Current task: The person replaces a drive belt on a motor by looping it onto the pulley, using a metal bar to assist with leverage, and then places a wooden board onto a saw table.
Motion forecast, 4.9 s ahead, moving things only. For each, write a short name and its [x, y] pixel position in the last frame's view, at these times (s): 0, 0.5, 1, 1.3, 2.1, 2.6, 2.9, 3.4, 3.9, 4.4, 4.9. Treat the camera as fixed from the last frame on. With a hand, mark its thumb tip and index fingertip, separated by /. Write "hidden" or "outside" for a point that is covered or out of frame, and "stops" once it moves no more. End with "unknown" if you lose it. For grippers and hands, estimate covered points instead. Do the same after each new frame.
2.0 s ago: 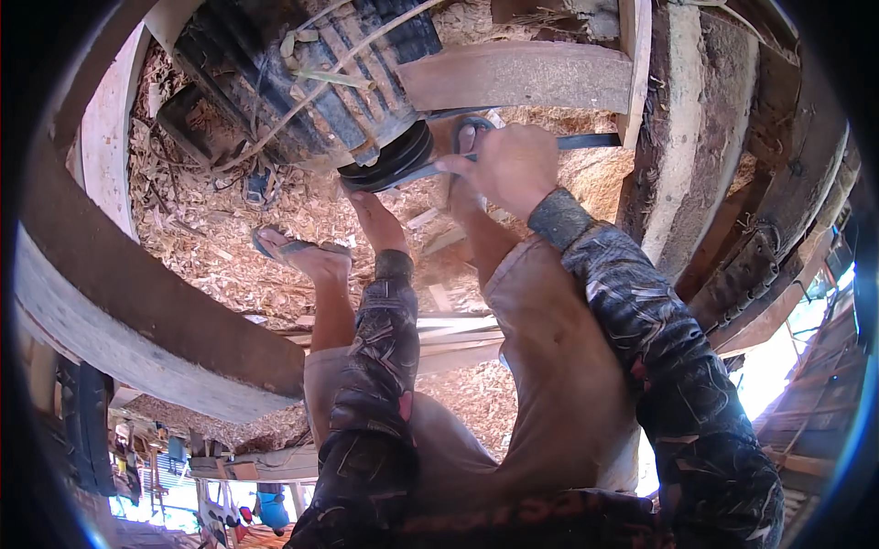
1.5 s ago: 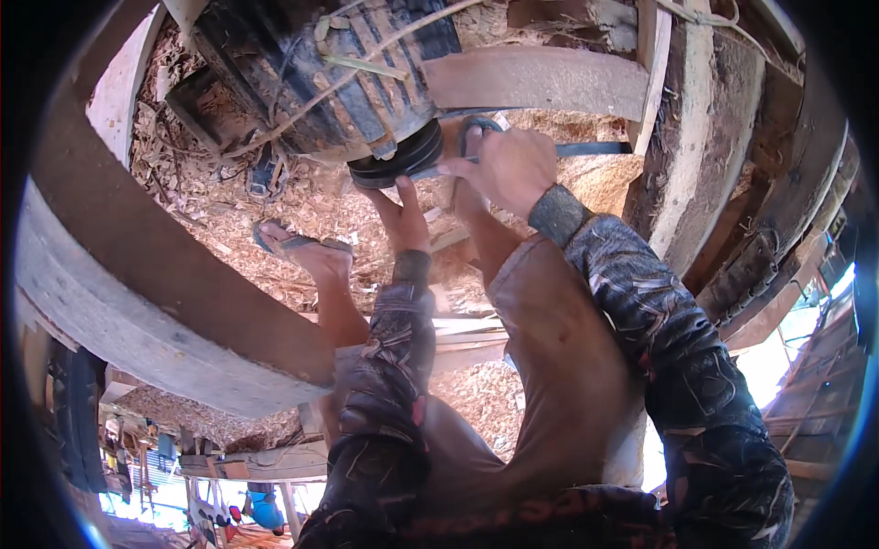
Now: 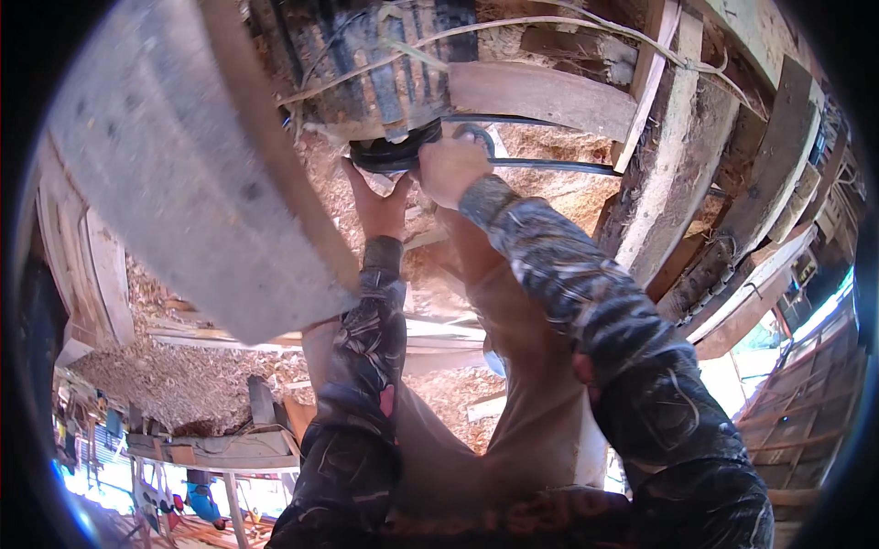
black rubber drive belt: [497, 162] [434, 149] [452, 142] [443, 137] [438, 136] [450, 144] [435, 144] [467, 147] [458, 147] [446, 147] [443, 147]
left hand: [415, 175]/[345, 159] [400, 154]/[412, 153] [433, 158]/[451, 144] [428, 146]/[453, 151] [413, 151]/[362, 156] [423, 160]/[359, 163] [425, 160]/[357, 161] [428, 152]/[360, 159] [410, 153]/[357, 159] [380, 147]/[352, 140] [434, 151]/[361, 169]
right hand: [412, 177]/[441, 169] [422, 162]/[449, 162] [443, 160]/[457, 161] [437, 152]/[469, 164] [438, 154]/[481, 152] [456, 156]/[488, 151] [440, 157]/[472, 158] [482, 160]/[517, 147] [488, 155]/[530, 151] [452, 159]/[492, 148] [449, 157]/[491, 160]

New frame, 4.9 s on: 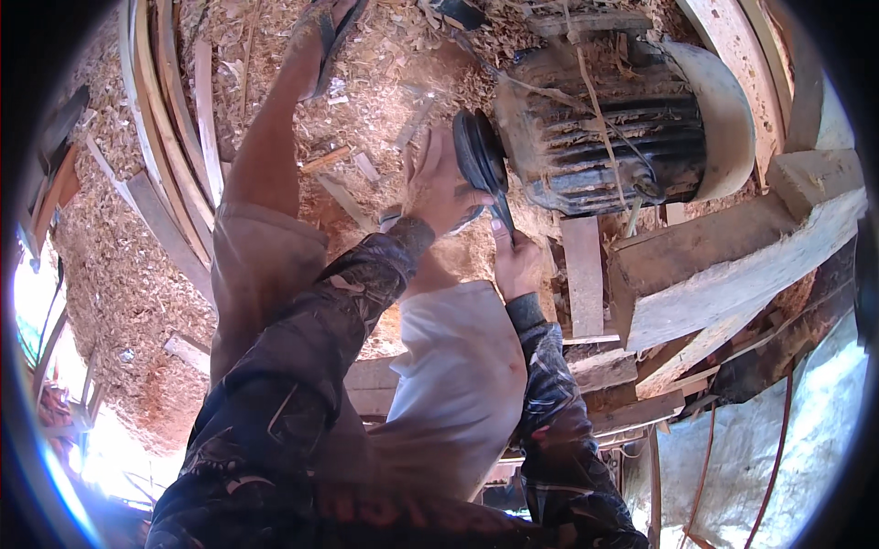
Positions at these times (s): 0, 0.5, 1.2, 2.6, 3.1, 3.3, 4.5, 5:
black rubber drive belt: [501, 209] [494, 196] [495, 185] [495, 221] [496, 196] [495, 196] [501, 202] [497, 188]
right hand: [498, 219]/[498, 249] [496, 202]/[503, 224] [485, 190]/[494, 213] [504, 237]/[510, 274] [487, 206]/[488, 218] [490, 209]/[493, 228] [501, 199]/[507, 234] [492, 191]/[498, 212]

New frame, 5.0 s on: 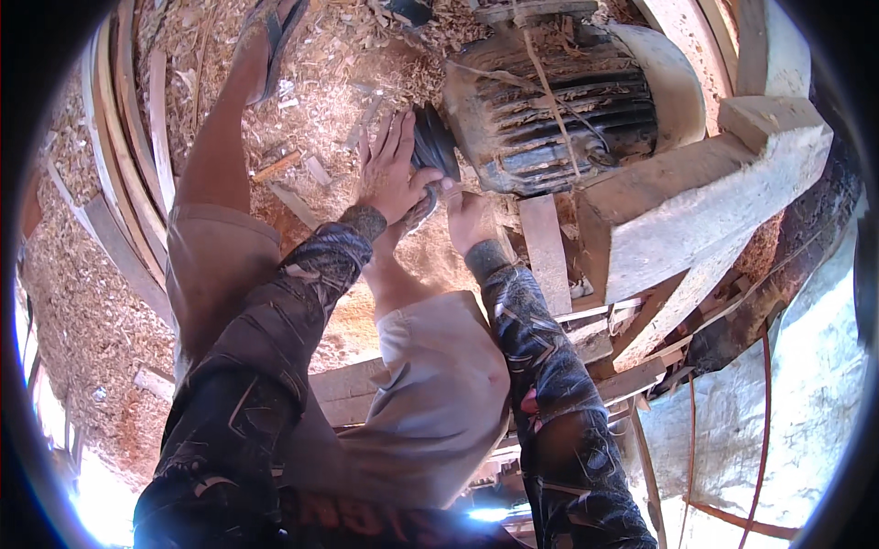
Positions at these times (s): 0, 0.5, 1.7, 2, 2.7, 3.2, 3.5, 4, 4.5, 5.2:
black rubber drive belt: [450, 178] [446, 179] [500, 271] [511, 290] [487, 267] [470, 249] [442, 213] [466, 235] [453, 221] [458, 265]
black grooved motor pulley: [433, 143] [433, 145] hidden hidden hidden hidden hidden hidden [449, 182] [449, 182]
left hand: [442, 173]/[411, 115] [432, 162]/[406, 121] [424, 154]/[410, 125] [424, 146]/[404, 114] [433, 162]/[412, 129] [399, 135]/[398, 101] [394, 135]/[374, 92] [417, 161]/[410, 124] [383, 120]/[386, 91] [260, 71]/[256, 38]
right hand: [446, 182]/[453, 203] [441, 184]/[446, 205] [475, 238]/[467, 254] [471, 227]/[463, 243] [458, 208]/[458, 228] [459, 235]/[462, 247] [457, 230]/[467, 243] [477, 253]/[488, 259] [465, 267]/[468, 274] [444, 229]/[452, 229]

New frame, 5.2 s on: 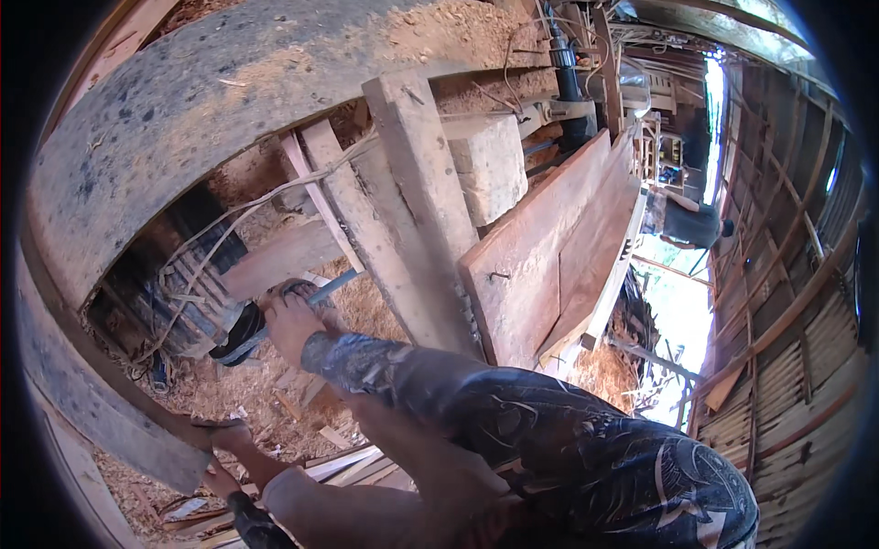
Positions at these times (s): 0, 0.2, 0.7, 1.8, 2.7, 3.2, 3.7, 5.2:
black rubber drive belt: [313, 295] [266, 321] [266, 321] hidden hidden hidden hidden hidden
left hand: [211, 454]/[194, 458] [247, 497]/[235, 496] outside [430, 530]/[413, 516] [535, 463]/[523, 454] [541, 368]/[530, 367] [592, 323]/[586, 320] [696, 190]/[693, 188]
right hand: [272, 330]/[275, 312] [286, 370]/[283, 352] [429, 492]/[430, 494] outside outside [541, 462]/[540, 461] [567, 390]/[565, 392] [617, 198]/[614, 199]

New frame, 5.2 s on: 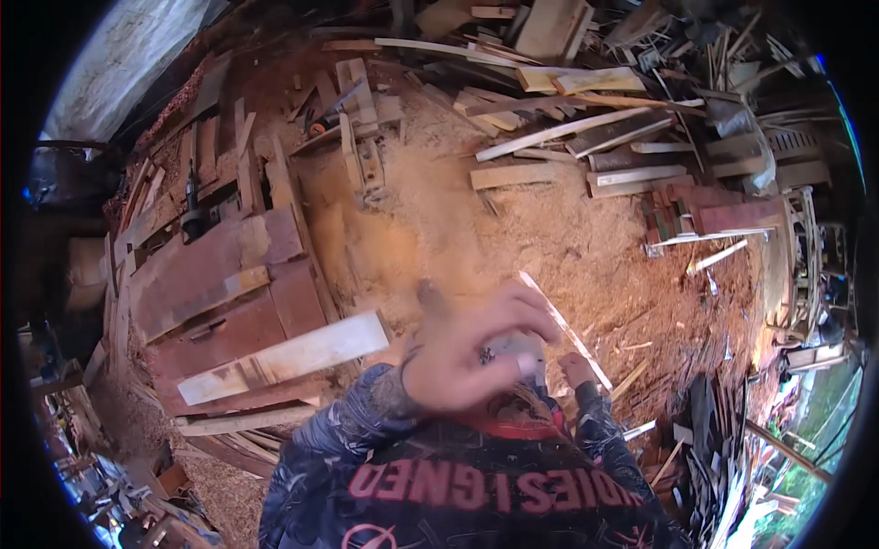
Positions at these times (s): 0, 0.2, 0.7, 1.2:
left hand: [541, 376]/[559, 363] [425, 272]/[424, 268] [400, 232]/[394, 231] [426, 234]/[421, 236]
right hand: [558, 358]/[562, 361] [569, 333]/[574, 336] [502, 182]/[506, 185] [486, 153]/[496, 146]

